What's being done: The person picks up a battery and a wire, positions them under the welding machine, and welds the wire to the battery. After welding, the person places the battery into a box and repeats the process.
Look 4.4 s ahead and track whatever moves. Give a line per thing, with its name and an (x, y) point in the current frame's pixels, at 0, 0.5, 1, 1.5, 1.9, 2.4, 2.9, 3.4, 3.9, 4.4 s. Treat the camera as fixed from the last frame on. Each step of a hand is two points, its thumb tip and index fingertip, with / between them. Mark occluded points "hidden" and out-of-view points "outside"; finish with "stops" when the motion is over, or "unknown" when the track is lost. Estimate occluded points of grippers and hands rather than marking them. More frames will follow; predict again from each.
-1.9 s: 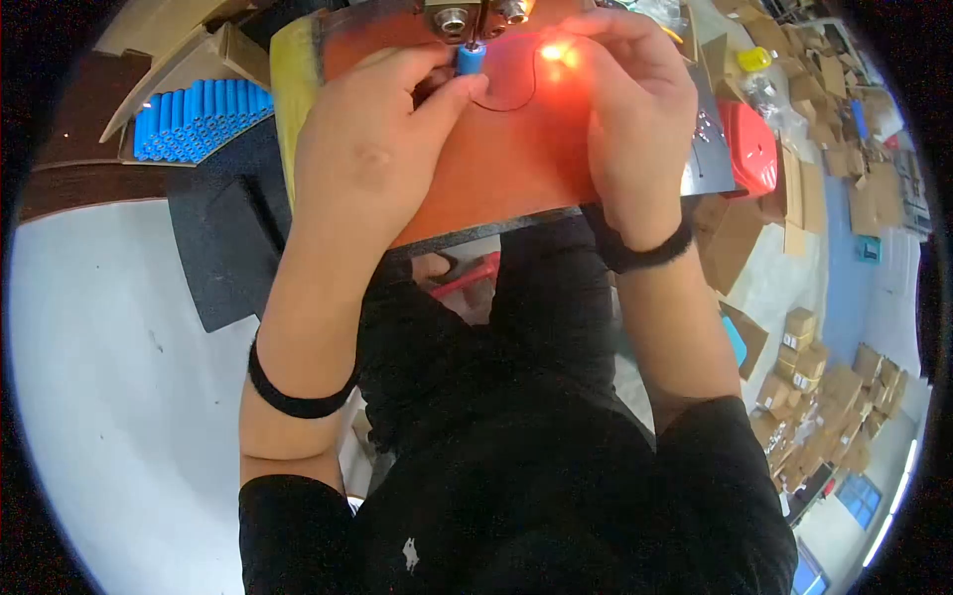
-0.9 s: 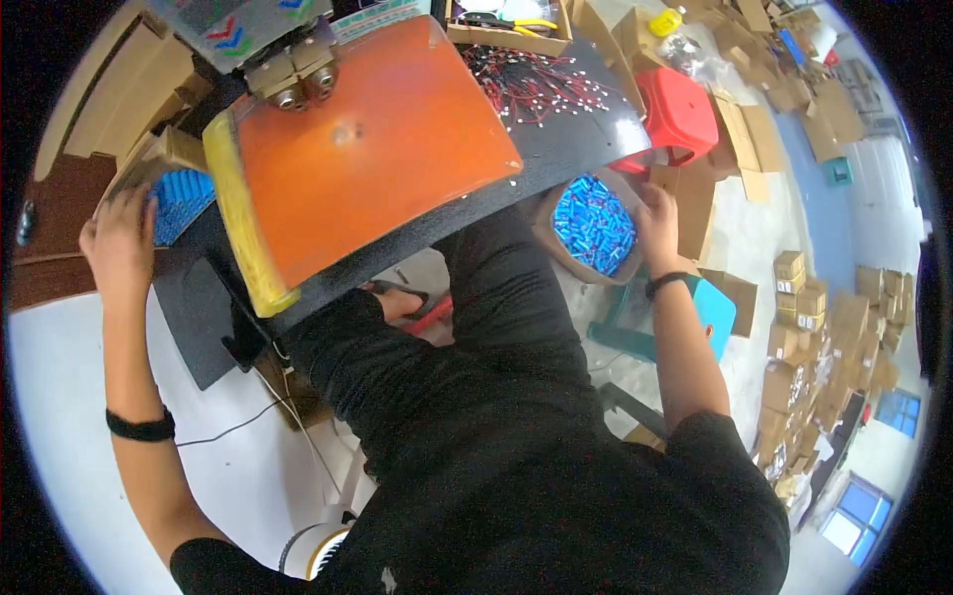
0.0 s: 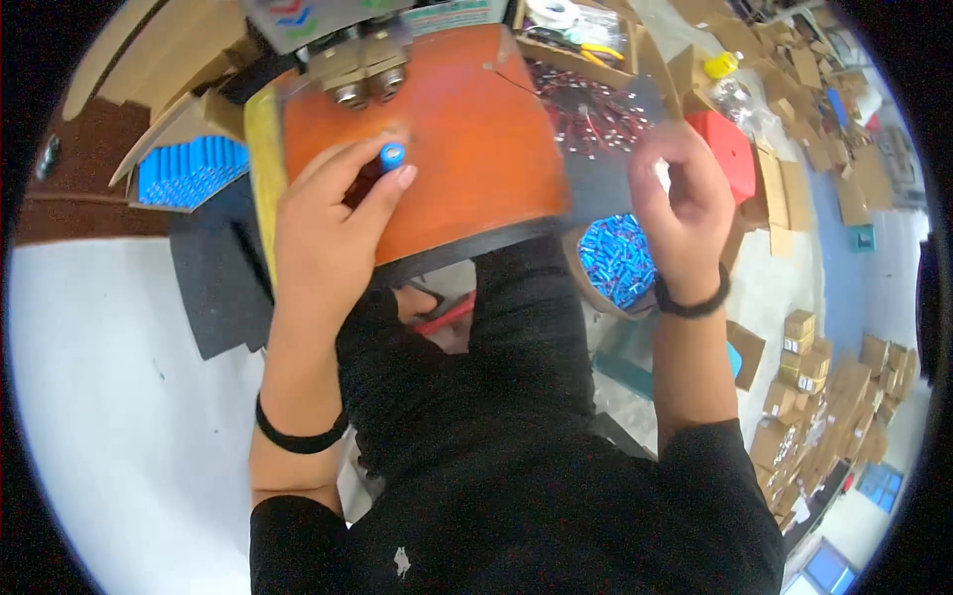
blue cylindrical battery: (390, 158) (391, 133) (397, 120) (382, 135) (392, 114) (398, 115) (400, 134) (379, 154) (314, 195) (368, 214)
red and black wire lead: (573, 112) (505, 152) (505, 142) (512, 141) (499, 127) (495, 137) (481, 148) (466, 161) (450, 175) hidden
left hand: (407, 177)/(393, 147) (401, 153)/(387, 121) (411, 140)/(392, 105) (397, 154)/(385, 126) (404, 137)/(386, 112) (410, 140)/(384, 126) (408, 150)/(390, 144) (386, 169)/(384, 137) (329, 210)/(310, 173) (382, 234)/(372, 202)
right hand: (637, 169)/(638, 162) (569, 187)/(568, 182) (570, 177)/(565, 172) (577, 181)/(574, 173) (563, 160)/(552, 157) (562, 168)/(551, 166) (543, 175)/(540, 177) (506, 168)/(515, 166) (474, 194)/(490, 183) (495, 190)/(503, 181)

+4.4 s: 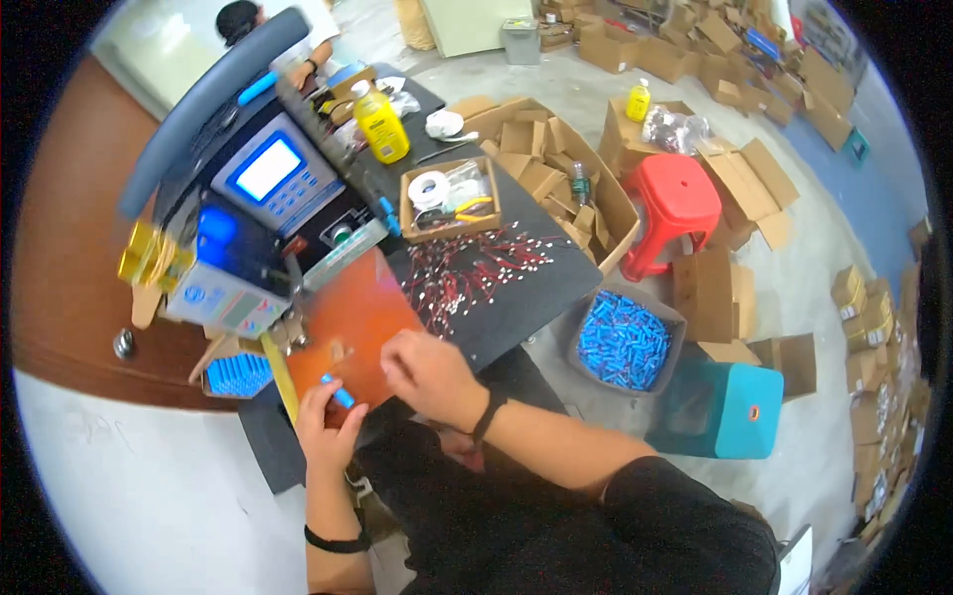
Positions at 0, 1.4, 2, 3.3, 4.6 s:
blue cylindrical battery: (338, 391) (360, 388) (341, 377) (329, 334) hidden
red and black wire lead: hidden hidden (393, 334) (347, 326) hidden
left hand: (351, 401)/(337, 384) (375, 407)/(366, 395) (355, 388)/(339, 377) (332, 345)/(327, 340) (225, 393)/(222, 377)
right hand: (389, 364)/(390, 357) (428, 350)/(434, 349) (410, 334)/(411, 328) (355, 326)/(362, 319) (598, 303)/(594, 285)

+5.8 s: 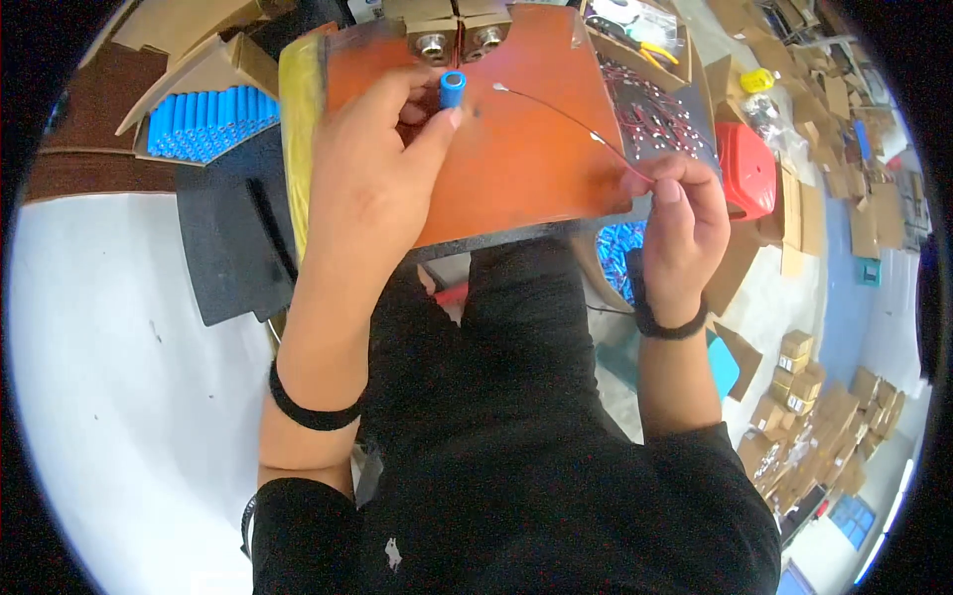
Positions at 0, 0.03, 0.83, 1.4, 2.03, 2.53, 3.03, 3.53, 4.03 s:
blue cylindrical battery: (451, 91) (450, 90) (454, 86) (490, 164) (453, 85) (448, 84) (473, 93) hidden hidden
red and black wire lead: (585, 128) (580, 127) (556, 113) (614, 151) (524, 76) (506, 78) (533, 86) hidden hidden
left hand: (452, 119)/(435, 85) (451, 117)/(434, 83) (457, 113)/(437, 82) (486, 197)/(492, 153) (465, 106)/(444, 98) (462, 105)/(440, 93) (481, 118)/(455, 99) (260, 122)/(250, 95) (249, 128)/(251, 104)
right hand: (663, 178)/(653, 168) (659, 175)/(649, 165) (629, 154)/(618, 148) (680, 182)/(663, 176) (556, 72)/(537, 81) (547, 68)/(538, 82) (565, 82)/(545, 91) (748, 265)/(736, 264) (712, 271)/(716, 266)

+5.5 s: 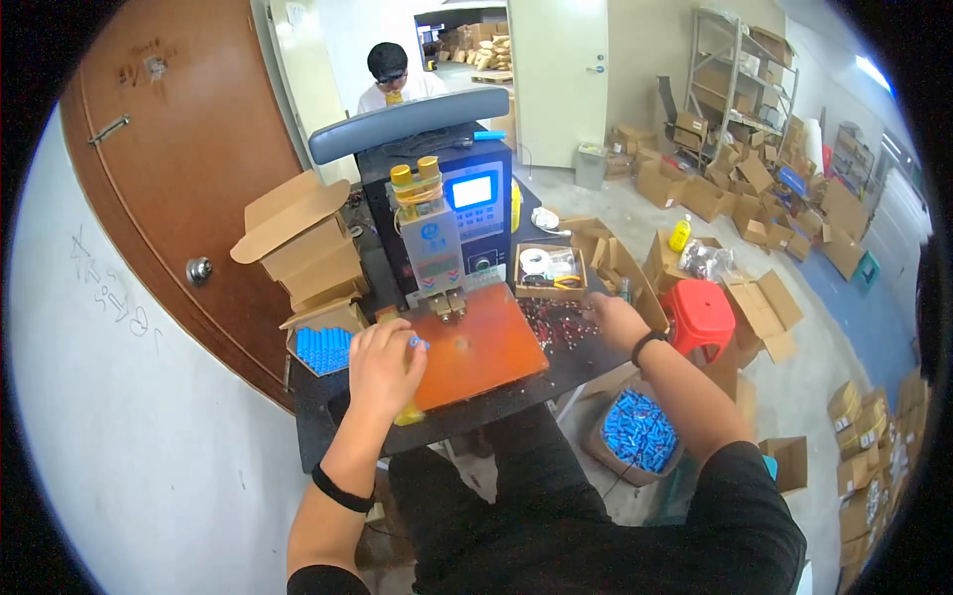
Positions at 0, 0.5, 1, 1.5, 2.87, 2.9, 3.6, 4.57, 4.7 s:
blue cylindrical battery: (414, 342) (436, 341) (462, 346) (458, 341) stops
red and black wire lead: hidden hidden (559, 306) (504, 328) stops
left hand: (420, 348)/(411, 337) (441, 347)/(433, 335) (468, 352)/(461, 340) (463, 351)/(455, 337) stops
right hand: (587, 313)/(588, 307) (596, 279)/(595, 269) (585, 314)/(585, 314) (530, 334)/(530, 331) stops

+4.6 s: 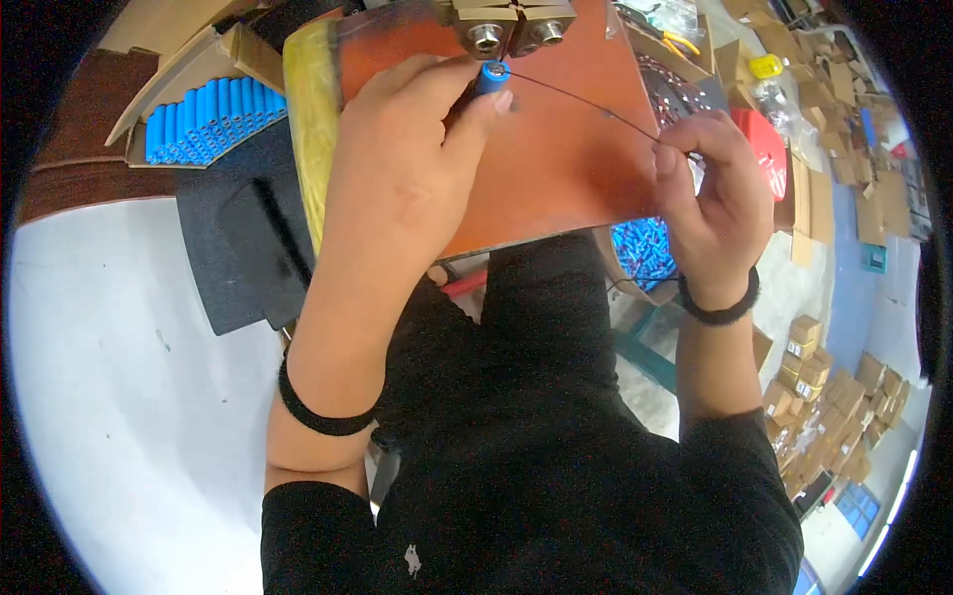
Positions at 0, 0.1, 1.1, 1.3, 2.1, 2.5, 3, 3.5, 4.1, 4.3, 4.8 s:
blue cylindrical battery: (491, 79) (491, 78) (489, 105) (504, 93) (492, 74) (495, 72) (489, 77) (725, 227) hidden hidden hidden
red and black wire lead: (603, 109) (602, 110) (568, 100) (561, 94) (545, 73) (548, 71) (535, 85) hidden hidden hidden hidden
blue cylindrical battery: hidden hidden hidden hidden hidden hidden hidden hidden (218, 136) (391, 148) (474, 109)
left hand: (502, 104)/(478, 70) (499, 104)/(479, 76) (493, 130)/(478, 89) (512, 120)/(496, 83) (500, 99)/(478, 72) (502, 96)/(473, 68) (503, 100)/(477, 67) (222, 132)/(217, 90) (206, 153)/(205, 122) (352, 170)/(373, 127) (474, 135)/(459, 89)
right hand: (657, 150)/(672, 140) (661, 151)/(675, 139) (607, 106)/(593, 102) (588, 94)/(577, 92) (573, 75)/(566, 66) (570, 76)/(567, 65) (564, 82)/(566, 75) (749, 242)/(743, 240) (703, 157)/(710, 139) (686, 132)/(689, 127) (756, 126)/(748, 120)

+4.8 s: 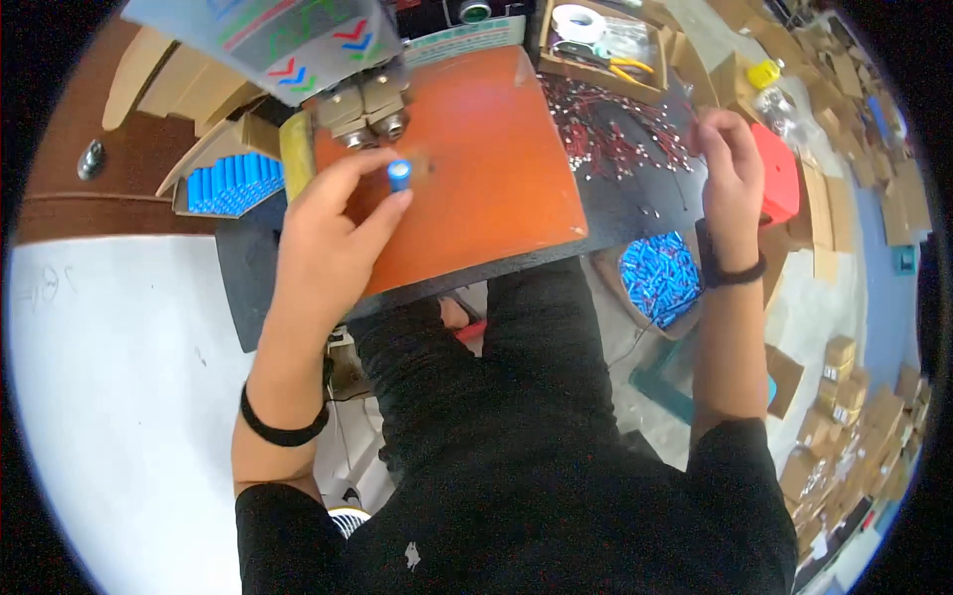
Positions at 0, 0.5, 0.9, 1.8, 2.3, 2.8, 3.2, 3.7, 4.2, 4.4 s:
blue cylindrical battery: (399, 177) (410, 157) (418, 157) (411, 150) (411, 176) (413, 152) stops
red and black wire lead: (677, 101) (485, 191) (498, 201) (488, 197) (468, 154) (459, 153) (460, 149) (458, 144) stops
left hand: (400, 198)/(387, 162) (415, 179)/(398, 153) (418, 178)/(398, 150) (419, 175)/(394, 145) (417, 199)/(398, 162) (412, 178)/(409, 156) (417, 171)/(409, 149) (417, 168)/(404, 143) stops
right hand: (701, 131)/(693, 127) (538, 225)/(539, 215) (536, 242)/(544, 231) (535, 234)/(533, 223) (519, 194)/(521, 180) (490, 172)/(491, 164) (485, 170)/(488, 160) (485, 162)/(482, 156) stops

